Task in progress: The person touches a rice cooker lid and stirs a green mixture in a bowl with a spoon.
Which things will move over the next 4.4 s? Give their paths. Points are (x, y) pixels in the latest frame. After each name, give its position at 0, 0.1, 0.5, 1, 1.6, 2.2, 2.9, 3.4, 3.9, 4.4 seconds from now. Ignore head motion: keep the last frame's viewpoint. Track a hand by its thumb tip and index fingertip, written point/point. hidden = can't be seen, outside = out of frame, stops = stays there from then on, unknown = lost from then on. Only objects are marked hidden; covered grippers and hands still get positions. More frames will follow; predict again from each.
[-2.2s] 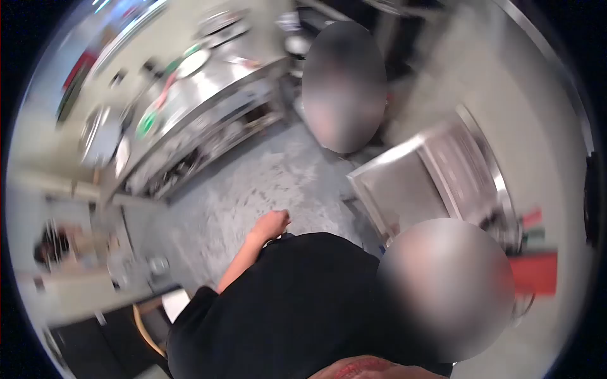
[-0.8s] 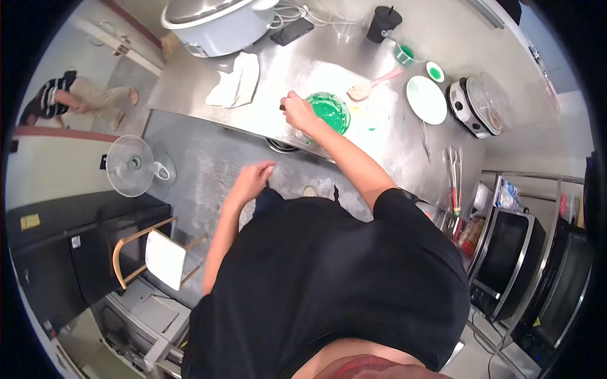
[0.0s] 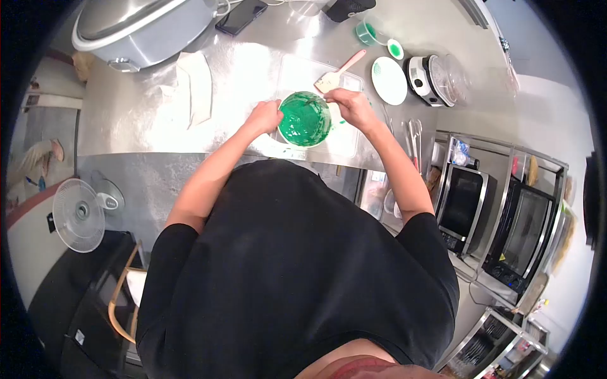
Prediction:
metal spoon: (318, 100) (328, 114) (314, 103) (327, 113) (324, 120) (324, 112) (326, 110) (332, 116) (323, 103) (317, 108)
left hand: (279, 112)/(279, 103) (278, 114)/(279, 103) (277, 115)/(279, 113) (277, 115)/(279, 108) (278, 112)/(282, 102) (278, 108)/(284, 94) stops
right hand: (336, 105)/(327, 101) (347, 112)/(338, 109) (335, 106)/(325, 103) (345, 109)/(338, 107) (344, 120)/(336, 114) (342, 108)/(333, 106) (344, 109)/(336, 105) (349, 112)/(345, 110) (343, 109)/(338, 105) (334, 107)/(327, 104)

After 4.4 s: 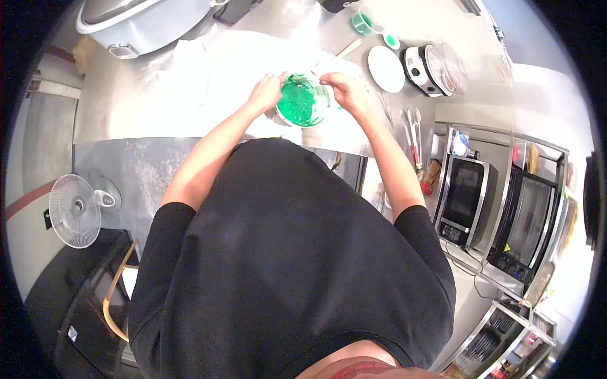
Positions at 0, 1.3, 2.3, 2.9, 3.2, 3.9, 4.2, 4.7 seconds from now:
metal spoon: (314, 84) (326, 103) (320, 82) (330, 92) (330, 85) (320, 89) (324, 98) (314, 86)
left hand: (277, 88)/(285, 74) (277, 97)/(273, 87) (276, 87)/(283, 76) (276, 86)/(284, 73) (277, 84)/(286, 73) (278, 82)/(284, 74) (278, 85)/(283, 81) (278, 83)/(285, 76)
right hand: (331, 83)/(324, 80) (342, 104)/(338, 102) (338, 81)/(329, 76) (347, 87)/(339, 84) (346, 83)/(341, 80) (336, 90)/(330, 85) (340, 93)/(336, 91) (333, 99)/(327, 92)

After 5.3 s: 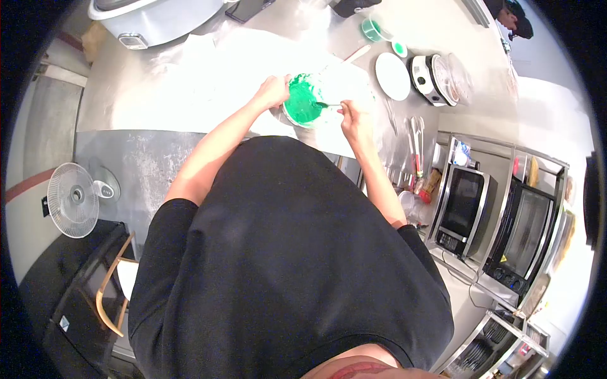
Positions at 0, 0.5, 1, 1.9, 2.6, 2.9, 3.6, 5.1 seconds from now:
metal spoon: (328, 105) (326, 98) (319, 89) (328, 91) (332, 98) (331, 109) (325, 100) (332, 94)
right hand: (345, 107)/(342, 101) (349, 103)/(345, 100) (335, 85)/(331, 85) (347, 97)/(343, 93) (354, 99)/(351, 99) (351, 105)/(348, 105) (344, 105)/(341, 103) (345, 98)/(340, 94)

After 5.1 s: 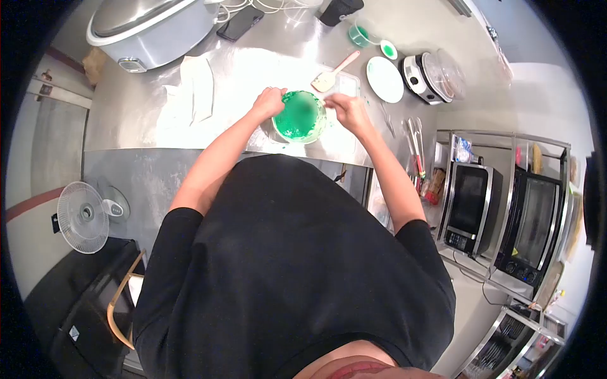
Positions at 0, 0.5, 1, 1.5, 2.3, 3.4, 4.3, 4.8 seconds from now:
metal spoon: (321, 102) (316, 94) (317, 109) (314, 111) (320, 109) (309, 95) (302, 91) (303, 84)
right hand: (333, 104)/(328, 101) (337, 96)/(333, 93) (335, 108)/(330, 106) (330, 118)/(325, 113) (338, 112)/(334, 109) (324, 95)/(317, 91) (318, 91)/(313, 87) (320, 82)/(316, 79)

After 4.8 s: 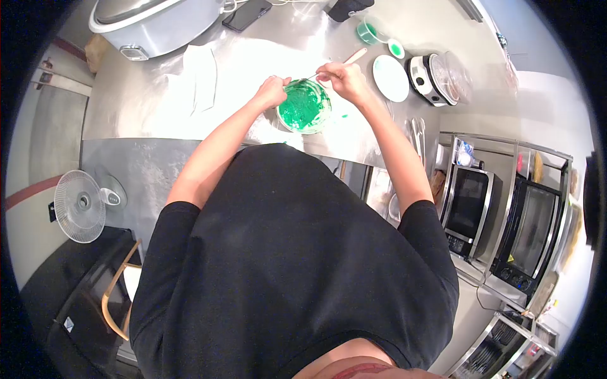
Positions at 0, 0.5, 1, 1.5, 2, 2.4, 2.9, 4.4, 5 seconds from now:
metal spoon: (309, 79) (326, 84) (316, 95) (316, 95) (304, 90) (313, 86) (317, 86) (326, 106) (319, 102)
right hand: (327, 78)/(323, 74) (340, 84)/(338, 81) (331, 95)/(325, 90) (329, 95)/(322, 91) (324, 91)/(315, 88) (329, 79)/(321, 75) (333, 84)/(329, 78) (338, 97)/(335, 94) (336, 107)/(331, 101)

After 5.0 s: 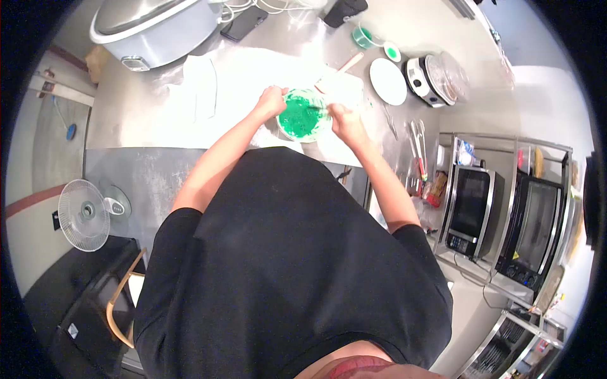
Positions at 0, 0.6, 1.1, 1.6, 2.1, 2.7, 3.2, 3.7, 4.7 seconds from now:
metal spoon: (318, 108) (312, 91) (300, 92) (303, 96) (315, 102) (307, 98) (310, 93) (309, 104) (325, 110)
right hand: (335, 112)/(329, 107) (322, 89)/(319, 86) (309, 91)/(306, 90) (318, 103)/(311, 98) (328, 104)/(316, 100) (325, 97)/(314, 94) (327, 98)/(323, 94) (327, 104)/(319, 99) (345, 105)/(342, 104)

